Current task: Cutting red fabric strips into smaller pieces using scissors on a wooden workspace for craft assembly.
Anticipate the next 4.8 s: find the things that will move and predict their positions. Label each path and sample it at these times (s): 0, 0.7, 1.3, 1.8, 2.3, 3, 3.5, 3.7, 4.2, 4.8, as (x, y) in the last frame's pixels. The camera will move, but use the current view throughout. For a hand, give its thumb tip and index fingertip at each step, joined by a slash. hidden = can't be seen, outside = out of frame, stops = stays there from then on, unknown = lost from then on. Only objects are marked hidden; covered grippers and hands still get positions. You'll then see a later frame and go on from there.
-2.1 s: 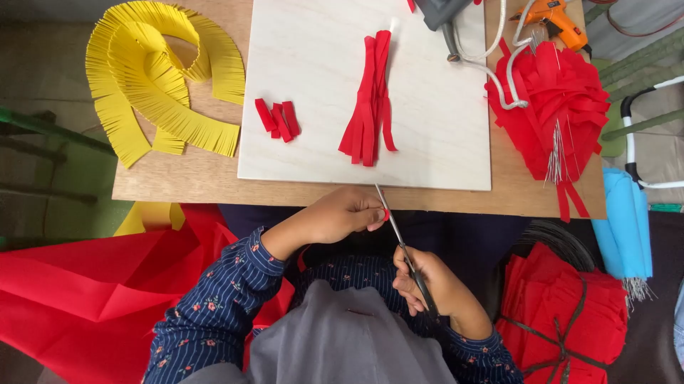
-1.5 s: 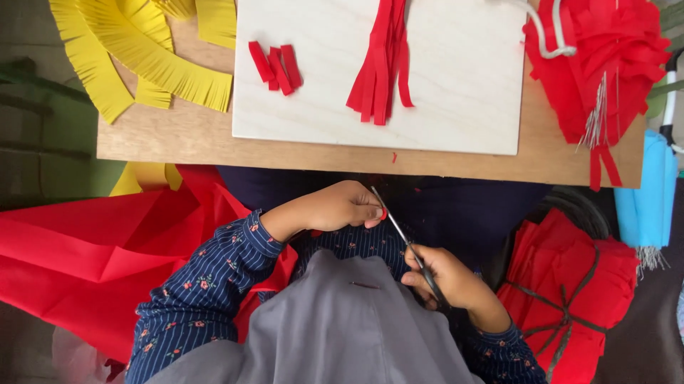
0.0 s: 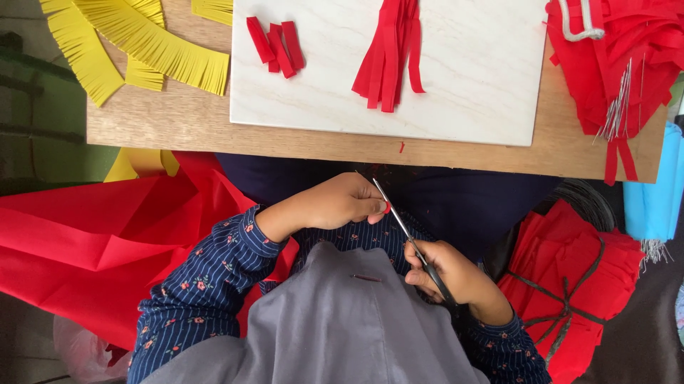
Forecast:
black-handled scissors: (415, 245) (435, 225) (394, 199) (394, 196) (400, 197) (464, 186) outside outside outside (625, 242)
folded red fabric strip: (387, 207) (385, 176) (374, 175) (376, 172) (380, 171) (406, 195) (417, 75) hidden hidden hidden
bundle of long red fabric strips: (391, 53) (391, 53) (391, 53) (391, 53) (391, 53) (391, 53) (391, 53) (391, 53) (391, 53) (414, 28)
left hand: (383, 203)/(376, 226) (383, 174)/(386, 196) (370, 165)/(380, 192) (371, 170)/(378, 194) (380, 168)/(388, 195) (413, 197)/(414, 207) (387, 200)/(390, 217) (376, 206)/(382, 219) (356, 22)/(336, 7) (414, 9)/outside
right hand: (400, 279)/(418, 275) (419, 260)/(418, 244) (370, 233)/(401, 217) (373, 226)/(406, 206) (384, 216)/(406, 216) (417, 189)/(453, 199) outside outside outside (570, 235)/(590, 241)

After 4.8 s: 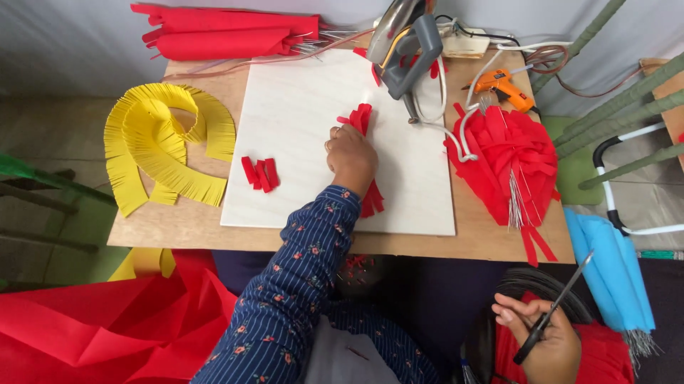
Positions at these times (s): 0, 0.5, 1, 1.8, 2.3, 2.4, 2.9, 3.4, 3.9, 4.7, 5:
black-handled scissors: (548, 313) (559, 322) (519, 304) (433, 303) (352, 289) (342, 292) (253, 305) (276, 293) (280, 287) (346, 150) (357, 151)
bundle of long red fabric strips: (363, 160) (405, 166) (400, 172) (400, 172) (400, 172) (400, 172) (400, 172) (387, 165) (409, 186) (441, 255) (452, 250)
left hand: (361, 149)/(340, 134) (425, 156)/(392, 137) (279, 288)/(294, 290) (237, 302)/(252, 275) (367, 295)/(375, 284) (355, 297)/(364, 296) (267, 297)/(280, 299) (289, 290)/(298, 296) (292, 281)/(298, 279) (354, 163)/(351, 128) (357, 163)/(357, 138)
right hand: (505, 311)/(521, 315) (514, 320)/(527, 324) (483, 324)/(497, 307) (404, 299)/(419, 298) (354, 319)/(361, 285) (344, 332)/(352, 292) (392, 180)/(421, 167) (381, 168)/(394, 161) (398, 181)/(399, 185) (431, 248)/(431, 246) (446, 238)/(443, 234)

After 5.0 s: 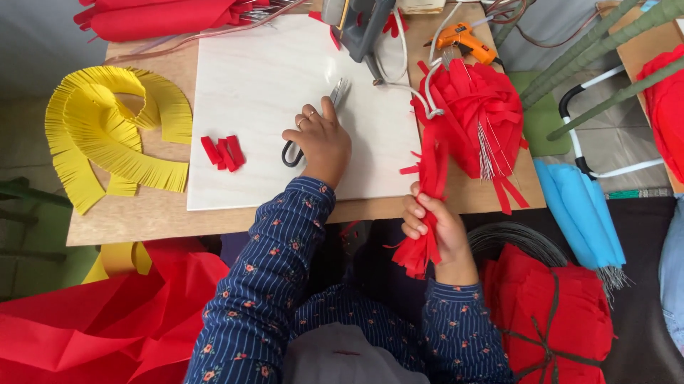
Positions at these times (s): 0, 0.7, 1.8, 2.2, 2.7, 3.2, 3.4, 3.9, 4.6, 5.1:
bundle of long red fabric strips: (427, 208) (539, 213) (388, 186) (427, 205) (593, 250) (600, 262) (599, 261) (598, 263) (598, 272) (589, 257)
left hand: (325, 132)/(322, 107) (320, 135)/(317, 111) (397, 140)/(406, 151) (433, 132)/(434, 148) (475, 138)/(492, 130) (457, 150)/(486, 136) (465, 145)/(483, 137) (498, 130)/(509, 126) (511, 131)/(532, 131) (513, 121)/(519, 121)
right hand: (421, 196)/(418, 193) (534, 208)/(532, 206) (382, 197)/(383, 197) (419, 211)/(412, 218) (604, 265)/(609, 244) (609, 267)/(614, 254) (603, 267)/(611, 253) (604, 270)/(605, 252) (598, 277)/(602, 264) (592, 259)/(593, 249)

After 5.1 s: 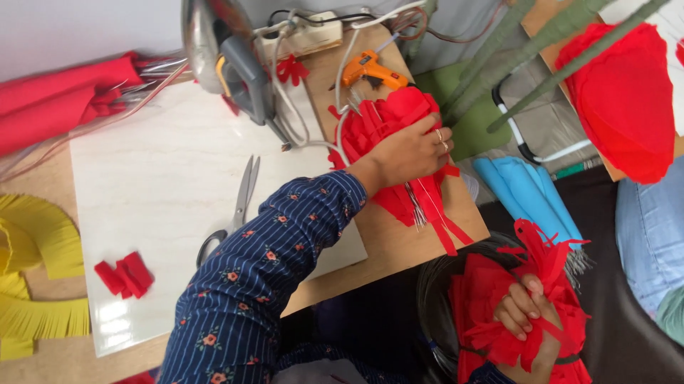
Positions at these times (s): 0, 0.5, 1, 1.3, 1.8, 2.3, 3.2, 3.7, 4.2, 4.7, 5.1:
bundle of long red fabric strips: (534, 293) (517, 199) (416, 128) (415, 142) (441, 134) (566, 235) (374, 327) (359, 366) (384, 382) (647, 303) (538, 287)
left hand: (433, 161)/(440, 157) (411, 178)/(404, 176) (391, 191)/(406, 169) (389, 191)/(406, 168) (395, 182)/(411, 168) (422, 147)/(455, 130) (395, 326)/(401, 297) (386, 345)/(390, 344) (381, 335)/(389, 345) outside outside
right hand: (538, 297)/(535, 290) (521, 191)/(516, 196) (412, 129)/(419, 137) (413, 146)/(422, 152) (446, 138)/(450, 154) (556, 231)/(544, 214) (378, 319)/(377, 323) (364, 357)/(362, 356) (419, 383)/outside (595, 265)/(588, 264) (530, 308)/(538, 309)

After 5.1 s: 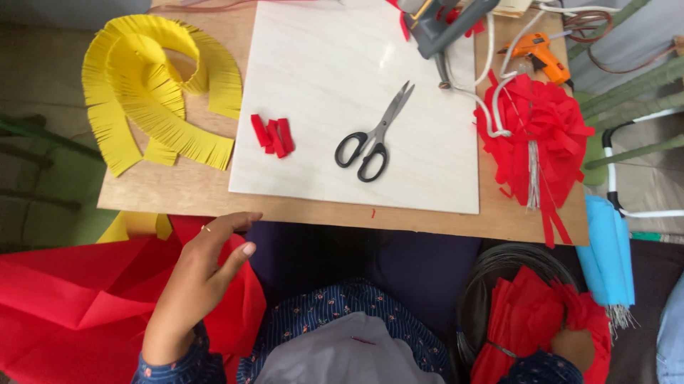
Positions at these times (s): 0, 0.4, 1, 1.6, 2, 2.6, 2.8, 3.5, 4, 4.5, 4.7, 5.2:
black-handled scissors: (378, 133) (378, 133) (378, 133) (378, 133) (378, 133) (378, 133) (378, 133) (371, 144) (381, 174) (366, 195) stops
small folded red fabric pieces: (273, 135) (273, 135) (273, 135) (273, 135) (273, 135) (288, 142) (269, 142) stops
large red fabric sheet: (96, 304) (96, 304) (96, 304) (96, 304) (96, 304) (96, 304) (96, 304) (96, 304) (107, 328) (102, 329) (96, 336) (182, 358)
left hand: (252, 247)/(257, 216) (258, 237)/(257, 210) (252, 238)/(249, 213) (251, 215)/(247, 197) (267, 165)/(250, 140) (290, 161)/(292, 147) (264, 157)/(266, 142) (227, 260)/(223, 241) (254, 312)/(253, 294) (306, 356)/(322, 337) (190, 319)/(194, 274) outside
right hand: (559, 340)/(563, 345) (555, 346)/(561, 340) (566, 350)/(556, 322) (587, 333)/(565, 327) unknown

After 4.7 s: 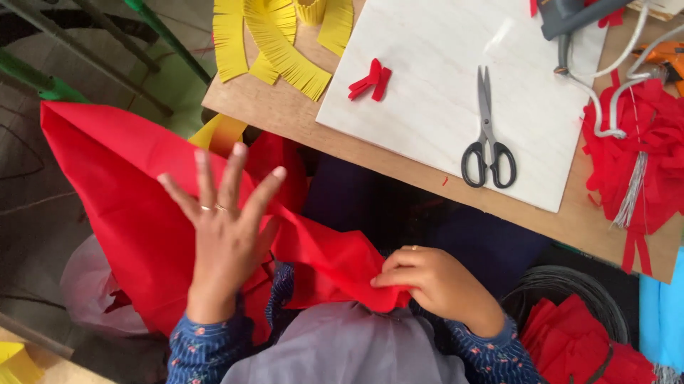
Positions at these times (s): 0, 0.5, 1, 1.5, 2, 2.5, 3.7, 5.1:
black-handled scissors: (486, 133) (486, 133) (486, 133) hidden hidden hidden (543, 280) (453, 305)
large red fabric sheet: (187, 213) (255, 256) (326, 217) (333, 177) (331, 152) (312, 156) (304, 158) (309, 152)
left hand: (268, 222)/(288, 177) (204, 326)/(202, 294) (219, 185)/(217, 188) (277, 115)/(265, 101) (291, 52)/(290, 46) (434, 209)/(442, 144) (429, 179)/(431, 125) (407, 232)/(410, 232)
right hand: (401, 277)/(373, 284) (549, 217)/(540, 210) (536, 209)/(554, 244) (559, 164)/(562, 204) (581, 128)/(571, 164) (571, 145)/(559, 138) (533, 279)/(525, 261) (428, 336)/(431, 296)

